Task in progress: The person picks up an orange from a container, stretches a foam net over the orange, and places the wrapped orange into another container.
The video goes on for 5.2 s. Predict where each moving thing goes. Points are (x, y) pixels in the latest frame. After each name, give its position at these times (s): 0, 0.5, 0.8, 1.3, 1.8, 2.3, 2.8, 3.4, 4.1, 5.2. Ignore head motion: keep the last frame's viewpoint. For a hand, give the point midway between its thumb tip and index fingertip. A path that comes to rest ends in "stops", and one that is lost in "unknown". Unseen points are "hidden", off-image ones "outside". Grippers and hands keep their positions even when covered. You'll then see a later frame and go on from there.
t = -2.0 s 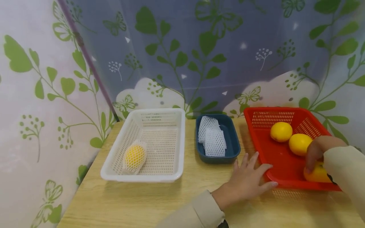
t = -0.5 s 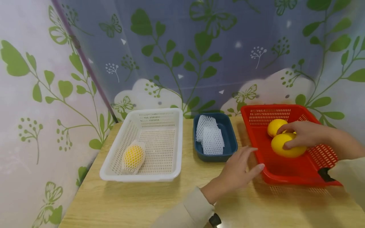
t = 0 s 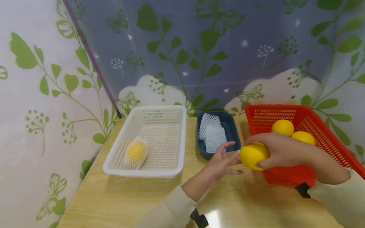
orange: (254, 156) (233, 164) (229, 162) (219, 152) (218, 154) (216, 162) (213, 172) (212, 179) (211, 181) (211, 182)
left hand: (234, 145) (224, 152) (221, 152) (210, 145) (207, 146) (209, 153) (211, 164) (211, 171) (211, 174) (210, 175)
right hand: (247, 154) (226, 161) (220, 158) (221, 147) (218, 148) (214, 158) (211, 167) (210, 173) (216, 151) (213, 138)

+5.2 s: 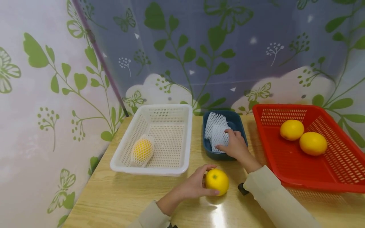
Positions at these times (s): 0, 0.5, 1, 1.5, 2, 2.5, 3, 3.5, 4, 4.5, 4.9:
white foam net sleeve: (220, 137) (220, 139) (220, 139) (221, 138) (219, 133) (214, 130) (204, 149) (204, 158) (198, 156) (200, 166) (210, 170)
left hand: (216, 175) (216, 173) (215, 173) (215, 174) (214, 167) (195, 140) (194, 134) (195, 141) (195, 142) (205, 155) (209, 161)
right hand: (220, 138) (220, 144) (220, 144) (222, 143) (223, 134) (217, 134) (210, 152) (210, 155) (211, 142) (213, 146) (219, 145)

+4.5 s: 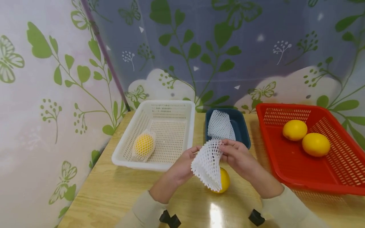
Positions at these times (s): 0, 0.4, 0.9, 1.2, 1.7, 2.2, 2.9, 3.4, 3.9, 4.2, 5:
orange: (218, 181) (218, 181) (218, 181) (218, 181) (218, 181) (218, 179) (218, 179) (218, 175) (222, 162) stops
white foam net sleeve: (208, 165) (217, 169) (225, 168) (226, 171) (219, 174) (219, 177) (218, 176) (218, 170) (222, 155) (219, 153) (222, 155)
left hand: (207, 152) (211, 159) (209, 154) (215, 163) (209, 169) (208, 171) (207, 167) (209, 163) (211, 149) stops
right hand: (216, 144) (222, 143) (224, 154) unknown

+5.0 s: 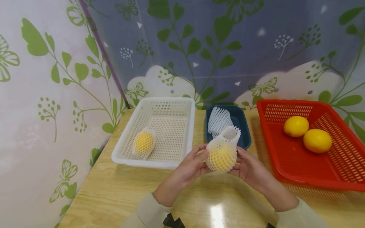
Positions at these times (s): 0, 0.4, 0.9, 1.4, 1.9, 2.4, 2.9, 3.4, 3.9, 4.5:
orange: (222, 157) (227, 158) (223, 158) (226, 159) (228, 157) (224, 158) (225, 157) (230, 155) (224, 157) (221, 158)
white foam net sleeve: (222, 153) (227, 155) (223, 156) (226, 158) (228, 156) (224, 158) (225, 157) (230, 157) (225, 158) (221, 159)
left hand: (209, 146) (212, 151) (209, 147) (210, 150) (213, 150) (211, 147) (210, 149) (213, 149) (218, 149) (215, 150)

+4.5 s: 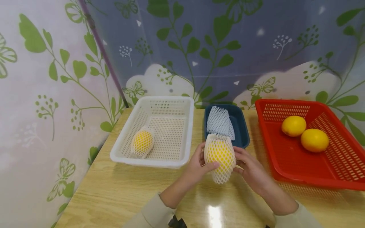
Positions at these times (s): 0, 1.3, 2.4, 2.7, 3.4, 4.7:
orange: (220, 156) (222, 159) (222, 166) (224, 166) (222, 162) (177, 131)
white foam net sleeve: (220, 158) (222, 159) (222, 165) (224, 165) (222, 161) (177, 129)
left hand: (214, 149) (211, 150) (216, 157) (216, 156) (213, 153) (177, 126)
right hand: (229, 148) (226, 153) (228, 158) (228, 156) (224, 153) (205, 136)

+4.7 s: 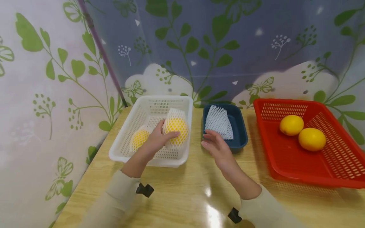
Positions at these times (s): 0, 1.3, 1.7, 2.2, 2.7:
orange: (175, 130) (168, 142) (167, 143) stops
white foam net sleeve: (175, 128) (169, 140) (168, 142) (167, 143) (166, 144)
left hand: (176, 125) (169, 139) (170, 135) (172, 132) (171, 122)
right hand: (203, 135) (179, 146) (179, 146) (179, 146) (184, 143)

